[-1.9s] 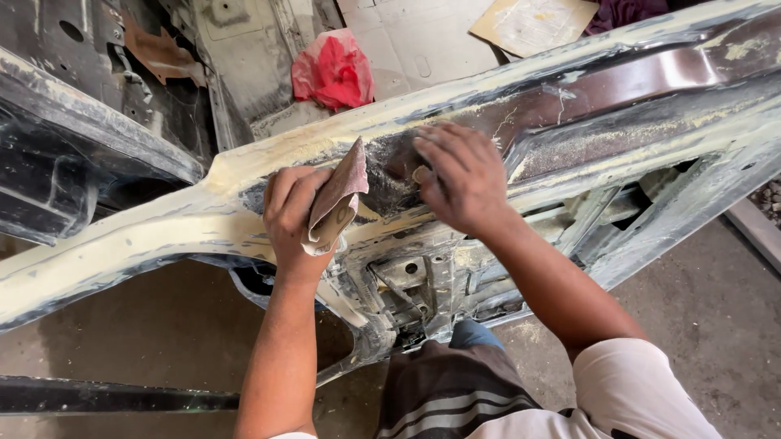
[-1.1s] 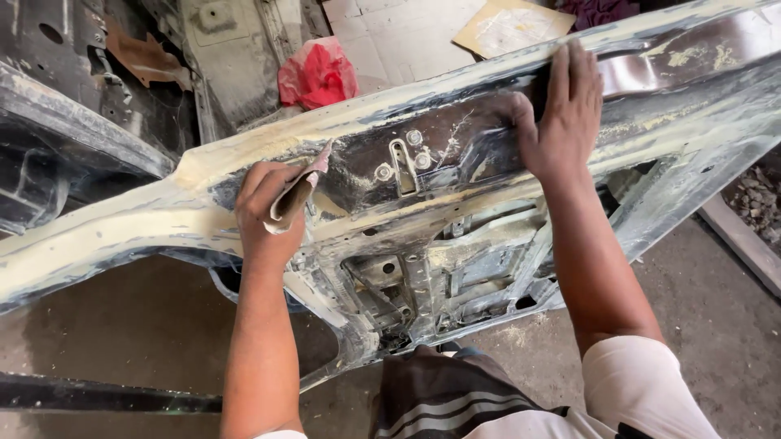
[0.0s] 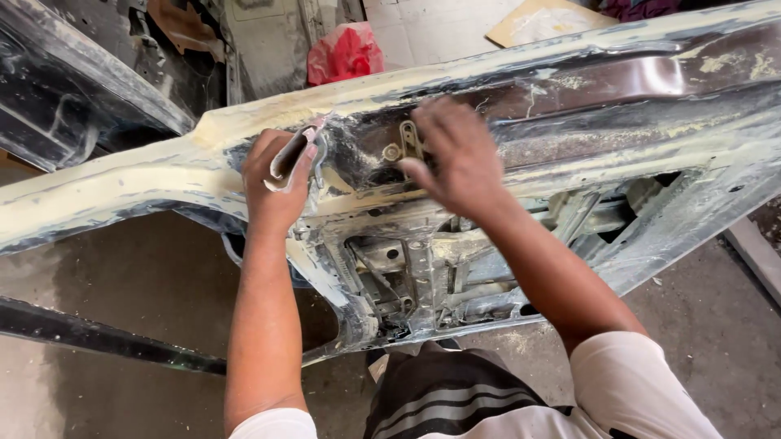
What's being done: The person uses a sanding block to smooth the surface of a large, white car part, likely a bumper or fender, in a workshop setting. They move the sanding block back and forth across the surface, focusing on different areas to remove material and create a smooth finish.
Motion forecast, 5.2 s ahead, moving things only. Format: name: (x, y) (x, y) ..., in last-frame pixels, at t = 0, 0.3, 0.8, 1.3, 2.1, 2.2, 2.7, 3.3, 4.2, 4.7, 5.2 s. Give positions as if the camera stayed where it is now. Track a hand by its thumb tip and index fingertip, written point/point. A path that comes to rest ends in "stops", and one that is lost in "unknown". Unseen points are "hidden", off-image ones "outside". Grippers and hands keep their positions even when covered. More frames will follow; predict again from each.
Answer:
folded reddish sandpaper: (294, 156) (286, 156) (279, 155) (335, 99) (383, 92) (388, 87) (403, 91) (385, 97) (407, 86) (368, 88) (420, 82)
left hand: (312, 148)/(303, 145) (304, 146)/(296, 142) (299, 144)/(292, 141) (345, 108)/(342, 83) (355, 94)/(359, 96) (359, 84)/(350, 94) (362, 76)/(371, 90) (345, 90)/(355, 92) (364, 96)/(374, 88) (363, 101)/(356, 90) (376, 89)/(382, 88)
right hand: (404, 162)/(421, 110) (317, 194)/(316, 129) (429, 141)/(448, 106) (427, 104)/(452, 23) (412, 112)/(444, 63) (411, 121)/(445, 66) (413, 129)/(443, 62) (414, 130)/(446, 67) stops

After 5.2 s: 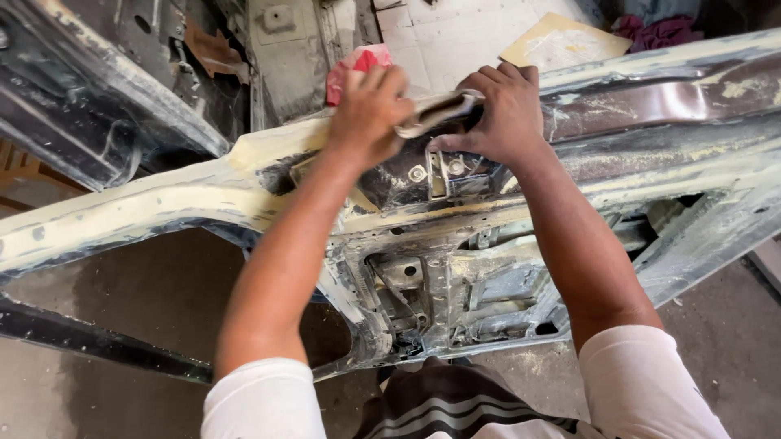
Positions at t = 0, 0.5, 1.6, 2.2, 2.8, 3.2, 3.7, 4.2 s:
folded reddish sandpaper: (437, 113) (420, 111) (419, 109) (430, 110) (392, 114) (395, 109) (437, 115) (413, 117)
left hand: (395, 120)/(400, 119) (388, 121)/(389, 124) (393, 120)/(391, 122) (409, 111)/(395, 120) (391, 123)/(381, 119) (386, 125)/(376, 120) (409, 115)/(394, 122) (388, 121)/(386, 122)

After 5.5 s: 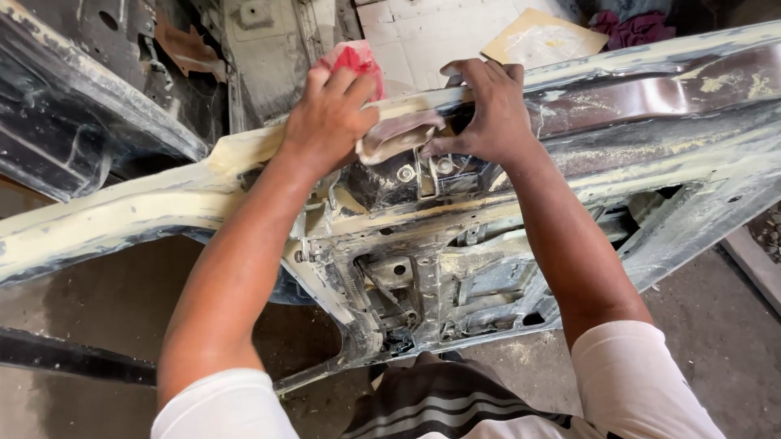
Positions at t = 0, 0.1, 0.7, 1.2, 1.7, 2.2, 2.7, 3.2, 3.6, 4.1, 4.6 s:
folded reddish sandpaper: (399, 135) (436, 128) (349, 111) (379, 110) (419, 112) (358, 120) (378, 95) (420, 109) (249, 115) (239, 140) (234, 143)
left hand: (366, 118)/(364, 122) (377, 110)/(383, 117) (349, 120)/(334, 121) (371, 140)/(354, 128) (375, 122)/(386, 120) (345, 126)/(343, 126) (368, 117)/(353, 101) (369, 115)/(383, 119) (304, 136)/(295, 118) (296, 153)/(283, 139) (288, 154)/(283, 144)
right hand: (421, 159)/(447, 73) (425, 154)/(447, 76) (420, 155)/(449, 80) (419, 153)/(449, 82) (420, 154)/(446, 85) (419, 153)/(446, 83) (420, 151)/(451, 83) (419, 146)/(449, 76) (361, 165)/(392, 112) (370, 183)/(390, 127) (429, 141)/(443, 117)

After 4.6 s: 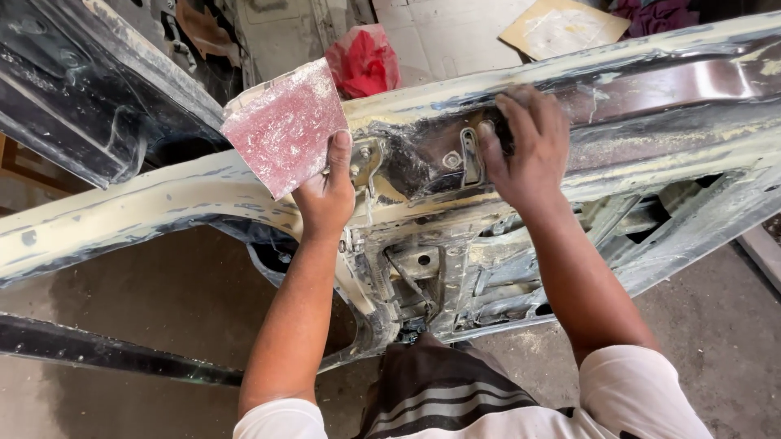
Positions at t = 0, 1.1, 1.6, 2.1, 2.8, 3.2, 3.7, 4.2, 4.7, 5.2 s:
folded reddish sandpaper: (287, 127) (287, 126) (328, 110) (403, 34) (350, 84) (356, 69) (383, 58) (425, 53) (464, 52) (481, 41)
left hand: (342, 139)/(334, 128) (345, 142)/(336, 132) (358, 130)/(342, 110) (317, 115)/(293, 86) (358, 146)/(311, 110) (359, 151)/(304, 110) (361, 151)/(305, 106) (365, 151)/(306, 109) (364, 149)/(304, 114) (362, 148)/(305, 115)
right hand: (485, 126)/(502, 100) (587, 119)/(607, 84) (438, 114)/(457, 45) (390, 76)/(391, 55) (359, 98)/(380, 77) (369, 91)/(386, 62) (391, 94)/(398, 79) (423, 87)/(432, 63) (443, 81)/(457, 48) (457, 79)/(470, 49)

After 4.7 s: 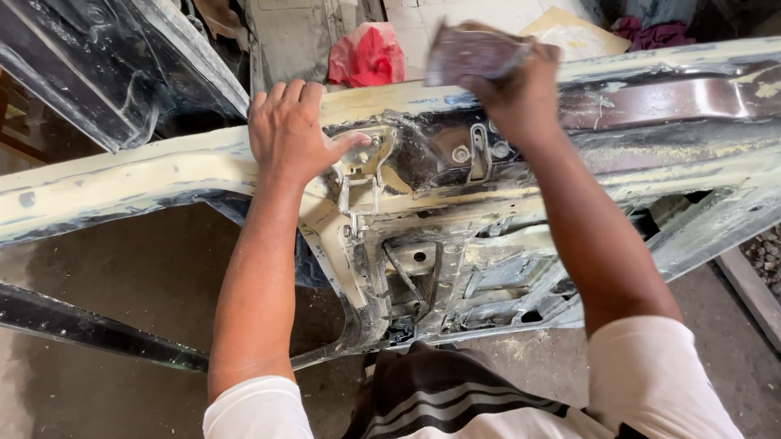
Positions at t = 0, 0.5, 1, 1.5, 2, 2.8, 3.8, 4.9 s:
folded reddish sandpaper: (477, 56) (493, 48) (493, 52) (498, 41) (501, 46) (419, 59) (423, 62) (583, 52)
left hand: (370, 144)/(314, 103) (368, 142)/(314, 104) (367, 148)/(315, 107) (406, 145)/(347, 98) (421, 146)/(368, 95) (428, 171)/(379, 110) (437, 178)/(385, 115) (436, 184)/(390, 116)
right hand: (455, 83)/(470, 52) (467, 82)/(481, 55) (479, 88)/(487, 58) (484, 76)/(505, 44) (487, 82)/(510, 49) (432, 88)/(454, 51) (429, 87)/(453, 45) (556, 84)/(571, 48)

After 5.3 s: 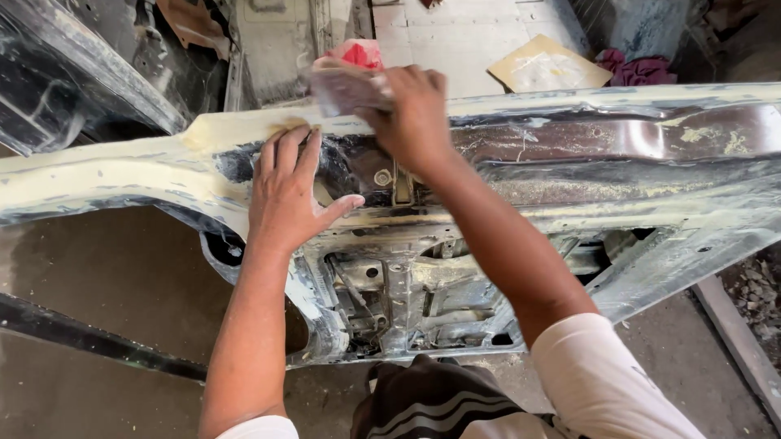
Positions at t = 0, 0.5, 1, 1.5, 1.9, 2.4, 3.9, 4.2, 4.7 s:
folded reddish sandpaper: (350, 89) (547, 68) (552, 61) (547, 75) (458, 84) (448, 85) (470, 69) (460, 71) (443, 77)
left hand: (360, 204)/(316, 135) (422, 155)/(348, 119) (450, 152)/(384, 110) (461, 155)/(417, 120) (452, 158)/(417, 125) (443, 155)/(408, 134) (429, 158)/(403, 145) stops
right hand: (360, 114)/(376, 87) (518, 86)/(535, 66) (530, 79)/(538, 63) (529, 97)/(540, 66) (463, 106)/(478, 84) (453, 108)/(472, 83) (477, 101)/(488, 84) (470, 98)/(490, 77) (458, 104)/(468, 87)

